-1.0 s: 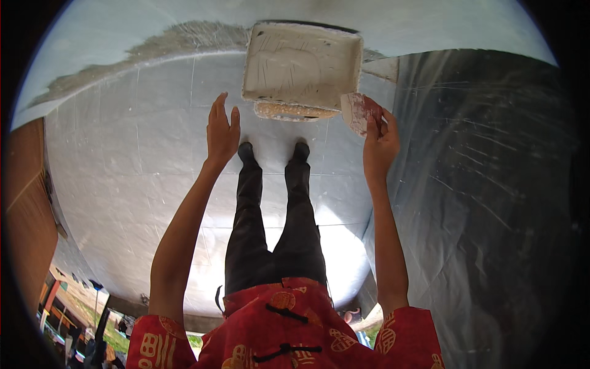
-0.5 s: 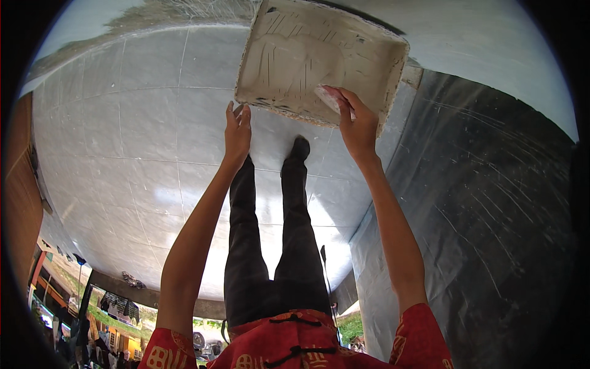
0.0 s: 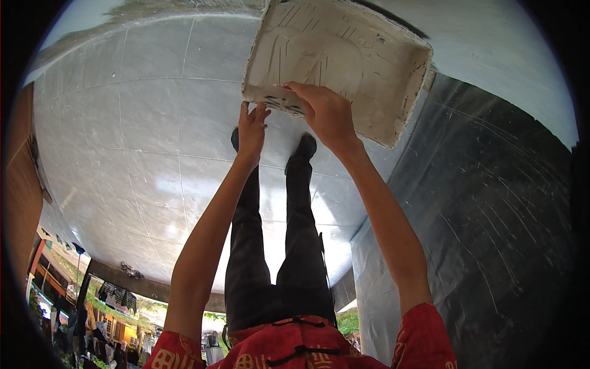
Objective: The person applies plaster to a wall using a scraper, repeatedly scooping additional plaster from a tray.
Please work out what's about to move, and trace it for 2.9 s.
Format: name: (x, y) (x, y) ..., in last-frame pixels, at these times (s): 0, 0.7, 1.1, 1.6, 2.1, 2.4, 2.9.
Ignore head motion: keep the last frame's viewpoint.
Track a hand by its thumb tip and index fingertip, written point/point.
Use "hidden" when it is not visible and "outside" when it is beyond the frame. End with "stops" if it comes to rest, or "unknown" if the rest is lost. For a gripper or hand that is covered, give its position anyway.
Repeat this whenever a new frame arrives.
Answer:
red plaster-coated scraper: (297, 95) (296, 103) (302, 91) (297, 89) (309, 94) (335, 96) hidden
left hand: (263, 102)/(252, 98) (264, 99)/(264, 95) (265, 100)/(263, 95) (263, 99)/(264, 98) (266, 101)/(262, 97) (247, 103)/(245, 102) unknown
right hand: (306, 98)/(293, 84) (311, 103)/(297, 93) (311, 89)/(302, 77) (303, 83)/(296, 72) (309, 84)/(303, 73) (351, 85)/(343, 70) unknown

